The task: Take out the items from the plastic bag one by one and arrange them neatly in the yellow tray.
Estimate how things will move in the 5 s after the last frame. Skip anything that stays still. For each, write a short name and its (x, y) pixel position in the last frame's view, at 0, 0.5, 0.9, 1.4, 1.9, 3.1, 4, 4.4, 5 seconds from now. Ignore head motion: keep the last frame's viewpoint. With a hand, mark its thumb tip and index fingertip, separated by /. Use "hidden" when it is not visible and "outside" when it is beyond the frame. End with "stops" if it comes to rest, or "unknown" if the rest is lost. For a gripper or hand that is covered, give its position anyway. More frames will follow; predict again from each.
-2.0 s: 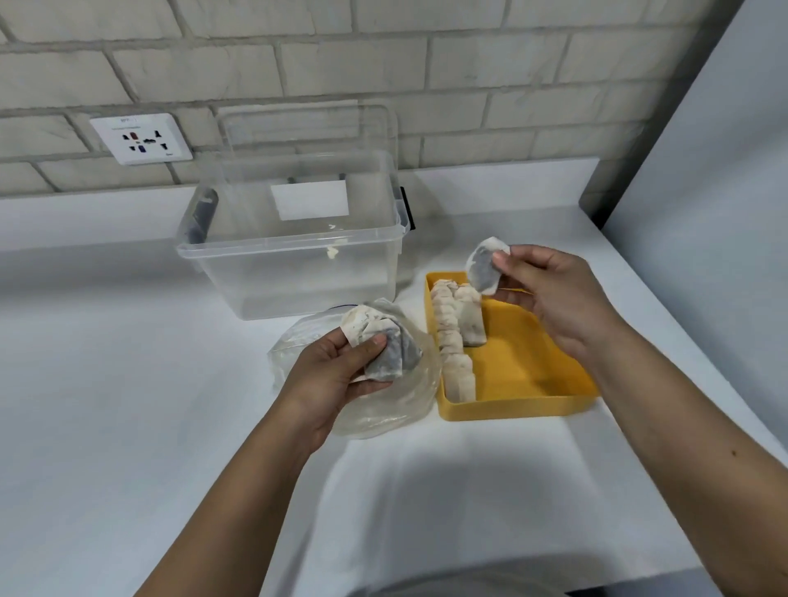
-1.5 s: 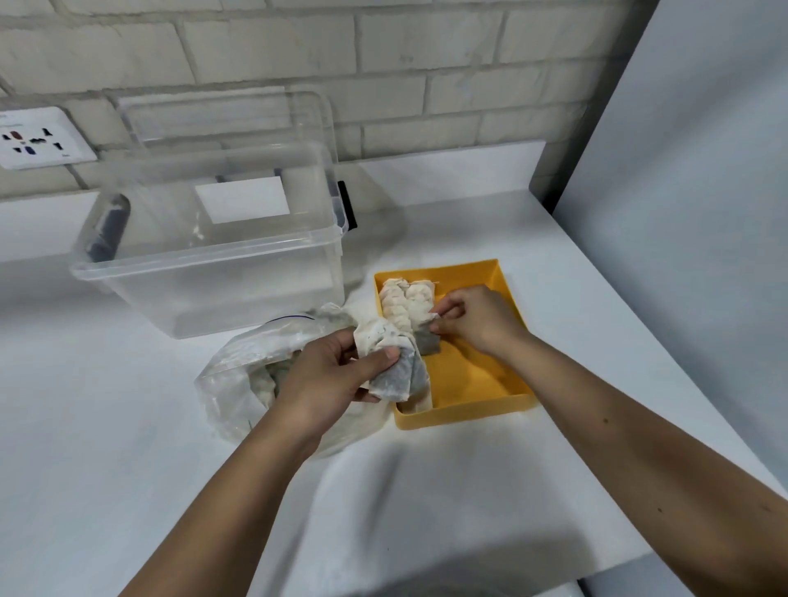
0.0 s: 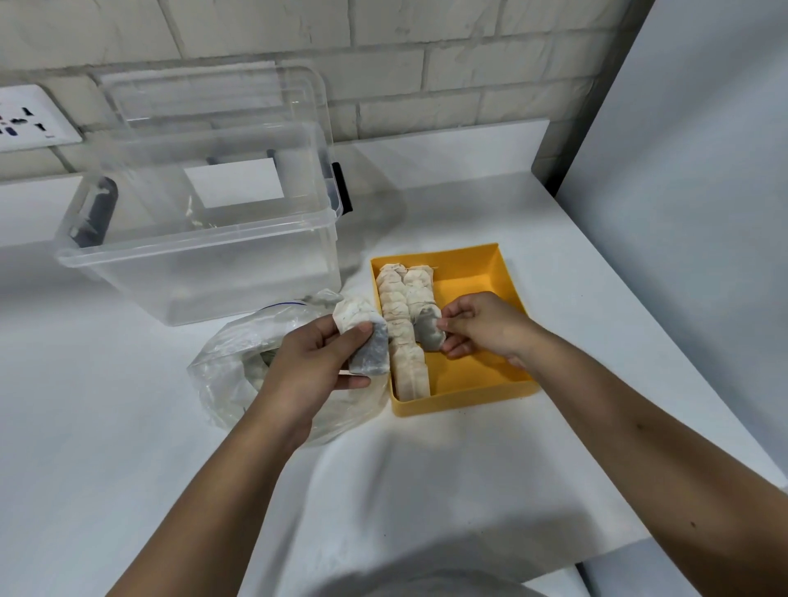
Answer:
white tea bag: (367, 341) (373, 342) (397, 341) (463, 314) (429, 332) (426, 325) hidden hidden hidden
white tea bag: hidden hidden hidden (362, 338) (376, 350) (443, 351) (436, 346) stops
white tea bag: hidden hidden hidden hidden hidden (377, 328) (393, 341) (439, 322) (438, 354)
left hand: (367, 323)/(377, 319) (365, 320)/(380, 322) (387, 316)/(398, 317) (362, 311)/(370, 318) (366, 328)/(368, 326) (356, 321)/(365, 315) (374, 329)/(376, 326) (404, 313)/(410, 308) (325, 352)/(331, 346)
right hand: (438, 323)/(440, 321) (432, 322)/(439, 315) (399, 326)/(410, 321) (471, 305)/(479, 297) (437, 323)/(442, 315) (445, 346)/(452, 347) (438, 325)/(449, 318) (445, 319)/(456, 321) (432, 352)/(449, 345)

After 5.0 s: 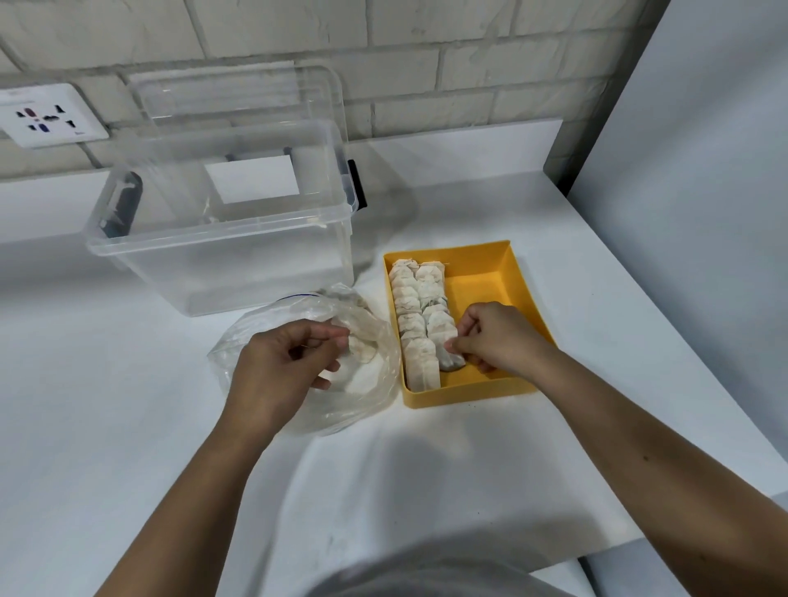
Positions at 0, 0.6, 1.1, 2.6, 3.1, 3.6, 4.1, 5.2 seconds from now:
white tea bag: hidden hidden hidden (299, 378) (320, 339) (276, 366) (251, 370) hidden
white tea bag: hidden hidden hidden hidden hidden hidden (315, 367) (226, 363)
left hand: (339, 341)/(345, 336) (269, 352)/(259, 336) (238, 374)/(252, 329) (262, 373)/(260, 338) (265, 339)/(296, 374) (278, 365)/(278, 362) (254, 357)/(253, 360) (215, 355)/(227, 350)
right hand: (443, 346)/(460, 339) (308, 369)/(296, 360) (301, 358)/(292, 328) (289, 373)/(287, 353) (321, 340)/(324, 332) (337, 353)/(311, 331) (332, 353)/(327, 345) (313, 369)/(296, 338)

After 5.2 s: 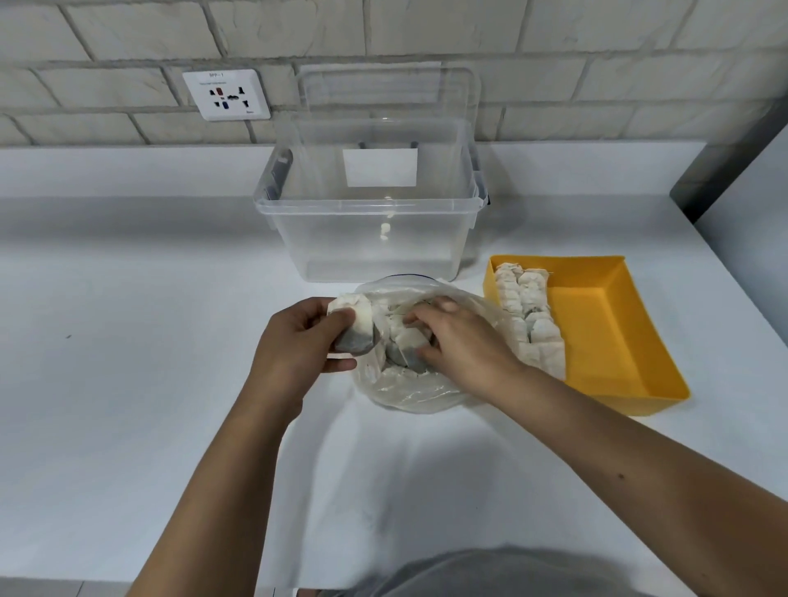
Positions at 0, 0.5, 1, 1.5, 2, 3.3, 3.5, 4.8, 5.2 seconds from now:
white tea bag: (352, 324) (360, 325) (399, 344) hidden hidden hidden hidden hidden (492, 343)
white tea bag: (410, 341) (425, 344) (424, 328) (345, 321) (348, 326) hidden hidden hidden (515, 337)
white tea bag: hidden hidden hidden (408, 328) (411, 336) (475, 323) (473, 326) (517, 357) (576, 313)
left hand: (345, 314)/(354, 312) (355, 314)/(362, 315) (401, 320)/(416, 335) (341, 314)/(354, 314) (344, 315)/(359, 316) (475, 312)/(486, 313) (472, 314)/(485, 316) (510, 320)/(528, 339) (493, 328)/(511, 334)
right hand: (418, 347)/(406, 316) (432, 329)/(440, 326) (428, 320)/(433, 307) (436, 328)/(422, 316) (420, 337)/(430, 332) (573, 354)/(580, 353) (565, 357)/(571, 353) (536, 349)/(541, 336) (598, 306)/(599, 292)

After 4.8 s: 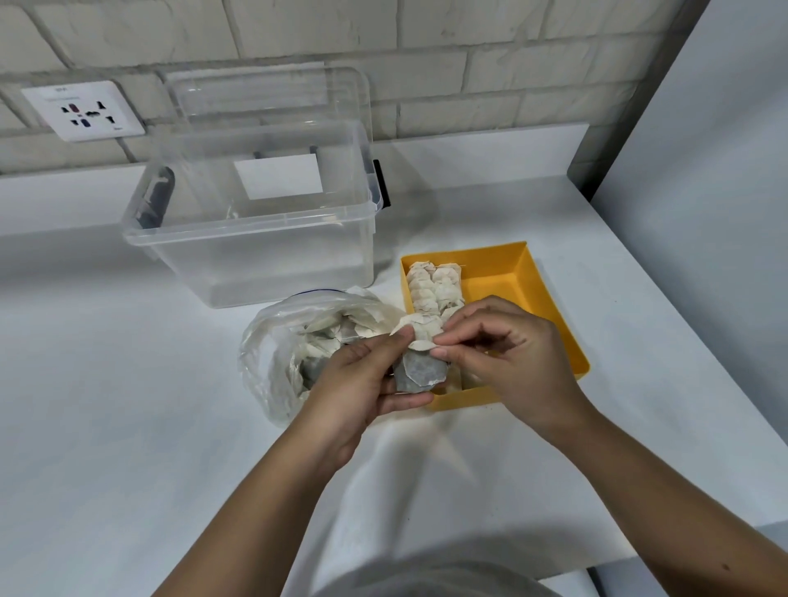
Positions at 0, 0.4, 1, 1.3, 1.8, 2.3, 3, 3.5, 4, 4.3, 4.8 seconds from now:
white tea bag: hidden hidden hidden hidden hidden hidden hidden (410, 329) (423, 317) (430, 324) (441, 320)
white tea bag: hidden (399, 351) (381, 352) (391, 355) (405, 352) (388, 351) (414, 348) (502, 265) (477, 281) (475, 281) (476, 267)
white tea bag: hidden (422, 341) (403, 342) (413, 346) (438, 341) (479, 370) stops
white tea bag: (421, 363) (474, 309) (476, 364) (476, 363) (481, 369) hidden hidden hidden hidden hidden hidden
left hand: (411, 326)/(431, 342) (397, 336)/(418, 338) (381, 339)/(399, 337) (393, 344)/(407, 340) (411, 338)/(426, 339) (392, 338)/(406, 339) (417, 340)/(428, 336) (405, 313)/(421, 330) (414, 306)/(429, 309) (415, 318)/(423, 315) (427, 314)/(429, 314)
right hand: (436, 352)/(440, 339) (492, 299)/(491, 285) (482, 353)/(485, 347) (471, 348)/(478, 328) (441, 322)/(447, 324) (482, 364)/(486, 359) (447, 306)/(442, 306) (514, 261)/(514, 260) (490, 269)/(488, 271) (484, 264)/(486, 273) (450, 322)/(452, 316)

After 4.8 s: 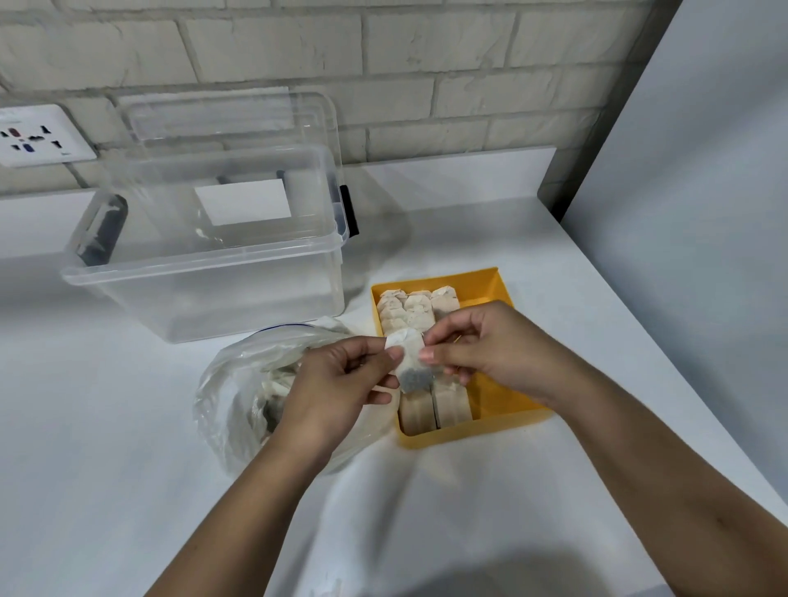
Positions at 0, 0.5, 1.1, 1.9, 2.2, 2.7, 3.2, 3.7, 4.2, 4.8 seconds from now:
white tea bag: (410, 359) (448, 320) stops
white tea bag: hidden hidden hidden hidden (307, 394) (305, 391) (315, 376) (312, 393) (296, 410) (240, 408)
left hand: (396, 352)/(398, 351) (381, 350)/(390, 345) (315, 348)/(323, 345) (293, 414)/(295, 415) (301, 406)/(297, 401) (301, 382)/(313, 385) (301, 393)/(284, 372) (305, 402)/(322, 397) (306, 398)/(316, 403) (229, 398)/(230, 413)
right hand: (419, 361)/(422, 353) (459, 312)/(461, 318) (441, 302)/(450, 291) (335, 398)/(324, 395) (331, 389)/(315, 384) (326, 371)/(313, 364) (327, 376)/(325, 360) (315, 434)/(317, 404) (314, 412)/(307, 389) (304, 390)/(280, 374)

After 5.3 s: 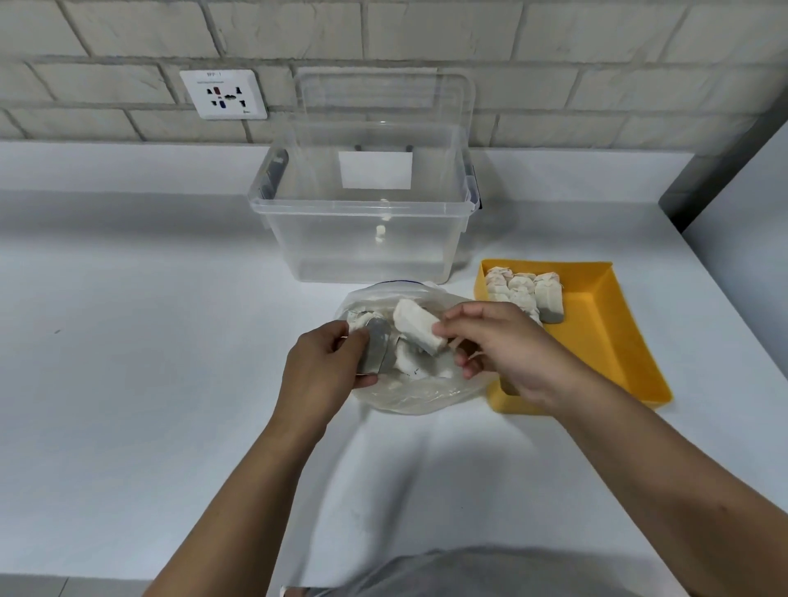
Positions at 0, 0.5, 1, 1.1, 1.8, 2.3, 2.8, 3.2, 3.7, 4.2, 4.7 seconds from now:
yellow tray: (571, 335) (571, 335) (571, 335) (571, 335) (571, 335) (571, 335) (571, 335) (571, 335) (555, 340) (560, 342) (567, 341)
white tea bag: (369, 342) (379, 357) hidden hidden hidden hidden hidden hidden hidden hidden hidden
white tea bag: (419, 325) (382, 329) (368, 321) (367, 320) hidden hidden hidden (522, 318) (520, 326) (499, 318) (506, 317)
white tea bag: hidden hidden (392, 370) (392, 360) (445, 327) (512, 327) (540, 312) (589, 292) (549, 314) (553, 318) (553, 304)
left hand: (362, 331)/(353, 362) (379, 332)/(382, 336) (361, 321)/(363, 325) (360, 321)/(362, 325) (437, 320)/(446, 325) (493, 304)/(499, 315) (518, 292)/(529, 302) (503, 298)/(514, 308) (504, 310)/(514, 322) (483, 303)/(477, 314) (488, 303)/(498, 309)
right hand: (433, 330)/(435, 331) (407, 330)/(407, 339) (393, 378)/(398, 373) (398, 361)/(407, 359) (467, 360)/(466, 352) (521, 319)/(525, 310) (553, 307)/(558, 301) (602, 284)/(606, 284) (562, 307)/(566, 307) (560, 308)/(564, 311) (558, 291)/(571, 284)

